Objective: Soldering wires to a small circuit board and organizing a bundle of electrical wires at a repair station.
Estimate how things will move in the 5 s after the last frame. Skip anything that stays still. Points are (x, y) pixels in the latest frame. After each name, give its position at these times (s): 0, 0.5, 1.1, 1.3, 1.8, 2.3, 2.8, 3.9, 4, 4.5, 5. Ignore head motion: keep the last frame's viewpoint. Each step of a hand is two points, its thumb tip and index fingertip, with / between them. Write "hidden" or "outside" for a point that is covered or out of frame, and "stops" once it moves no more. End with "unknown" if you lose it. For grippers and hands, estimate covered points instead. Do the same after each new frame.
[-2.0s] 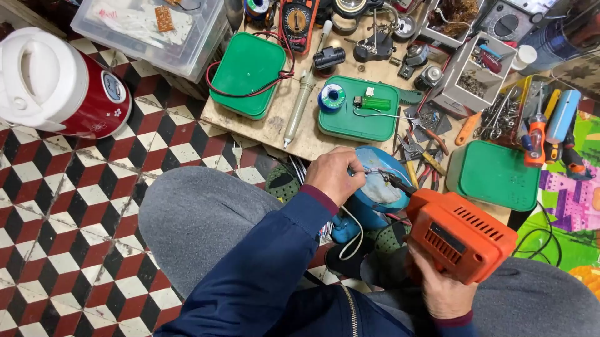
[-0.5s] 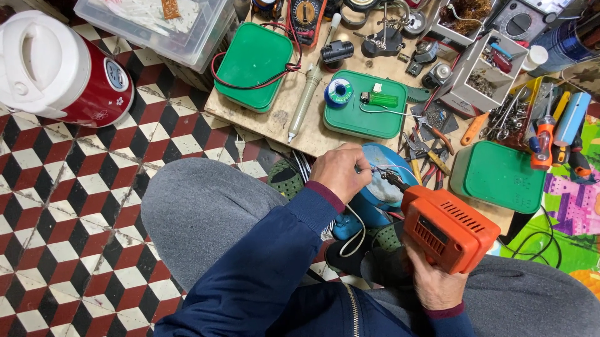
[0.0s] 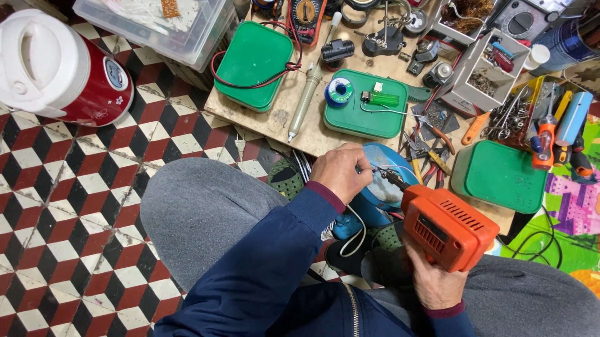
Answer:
right hand: (403, 242)/(448, 211) (404, 242)/(449, 211) (404, 242)/(450, 211) (403, 242)/(449, 211) (404, 242)/(447, 211) (404, 242)/(449, 211) (404, 242)/(447, 212) (409, 245)/(428, 231) (407, 241)/(442, 215) (412, 242)/(444, 218) (419, 240)/(445, 220)

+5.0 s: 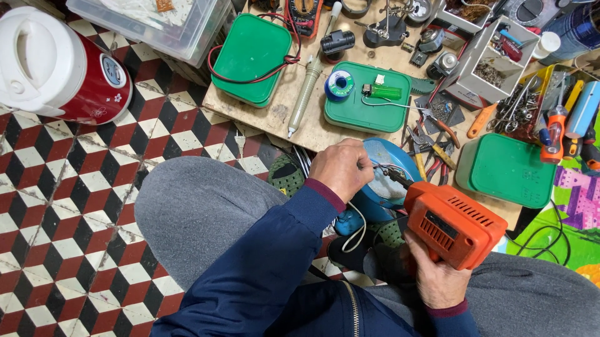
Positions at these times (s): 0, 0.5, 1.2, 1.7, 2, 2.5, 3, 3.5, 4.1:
orange soldering gun: (453, 225) (453, 225) (500, 228) (579, 126) (554, 92) (585, 74) (558, 78) (584, 83) (596, 93)
left hand: (364, 165)/(363, 171) (364, 165)/(364, 171) (364, 171)/(360, 173) (371, 168)/(366, 171) (372, 166)/(368, 167) (371, 172)/(366, 173) (372, 175)/(368, 176) (373, 172)/(369, 173) (379, 161)/(374, 161)
right hand: (423, 234)/(450, 213) (431, 231)/(451, 216) (448, 230)/(458, 219) (536, 140)/(523, 146) (515, 114)/(515, 124) (543, 95)/(540, 104) (524, 96)/(520, 109) (541, 99)/(537, 102) (545, 104)/(544, 114)

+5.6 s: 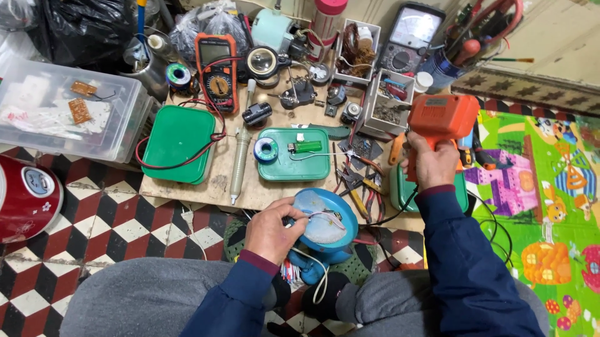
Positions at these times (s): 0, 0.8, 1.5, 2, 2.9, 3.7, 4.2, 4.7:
orange soldering gun: (441, 122) (440, 205) (392, 259) (389, 257) (389, 256) (397, 257) (414, 242) (412, 127)
right hand: (413, 135)/(418, 140) (403, 228)/(418, 207) (361, 285)/(389, 250) (359, 284)/(373, 261) (359, 284)/(373, 261) (363, 282)/(378, 261) (385, 260)/(386, 251) (406, 124)/(393, 127)

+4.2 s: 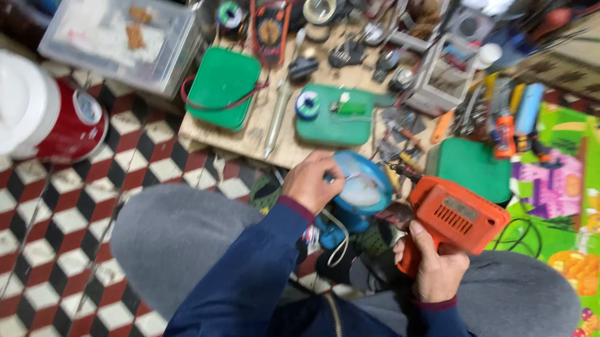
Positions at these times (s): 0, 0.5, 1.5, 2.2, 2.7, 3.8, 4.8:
orange soldering gun: (452, 215) (468, 100) (448, 83) stops
left hand: (339, 184)/(334, 185) (339, 178)/(334, 177) (344, 176)/(339, 173) (343, 177)/(344, 174) (343, 181)/(345, 174) (346, 183)/(348, 180) (329, 177)/(328, 177)
right hand: (418, 228)/(420, 220) (464, 94)/(447, 98) (469, 105)/(467, 105) (364, 176)/(358, 172) (360, 181)/(358, 174) (359, 185)/(358, 179) (361, 186)/(358, 180)

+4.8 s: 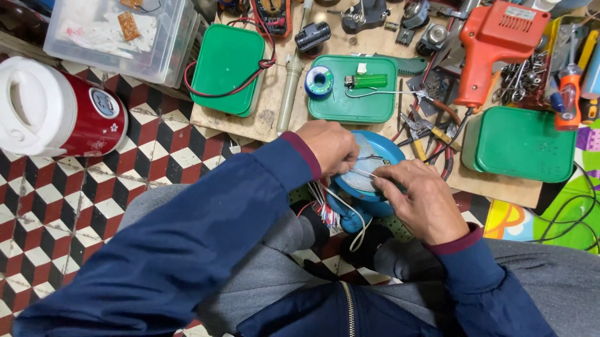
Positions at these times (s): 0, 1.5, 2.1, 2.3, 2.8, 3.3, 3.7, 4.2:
small circuit board with thin wires: (362, 172) (352, 159) (352, 157) (351, 156) (349, 158) (348, 165) (347, 163) (343, 161)
right hand: (376, 180)/(374, 173) (359, 160)/(358, 170) (360, 159)/(361, 166) (359, 158)/(359, 159) (380, 145)/(371, 149) (359, 175)/(361, 159) (356, 164)/(353, 154) (352, 162)/(353, 161)

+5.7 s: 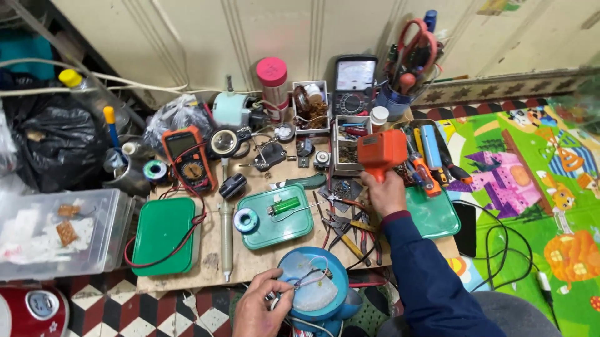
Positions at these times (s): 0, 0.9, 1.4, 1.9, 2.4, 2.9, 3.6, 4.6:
orange soldering gun: (382, 153) (383, 154) (382, 154) (408, 218) (373, 296) (359, 301) (359, 302) (365, 303)
small circuit board with thin wires: (286, 290) (285, 288) (285, 289) (282, 271) stops
left hand: (292, 298)/(289, 298) (289, 298)/(288, 296) (289, 297)/(288, 296) (285, 276)/(283, 274) (280, 278)/(279, 277) (279, 277)/(278, 279) stops
right hand: (367, 176)/(370, 176) (365, 178)/(369, 182) (364, 179)/(369, 181) (380, 224)/(388, 208) (358, 323)/(367, 291) (349, 323)/(359, 274) (347, 323)/(360, 275) (351, 324)/(366, 275)

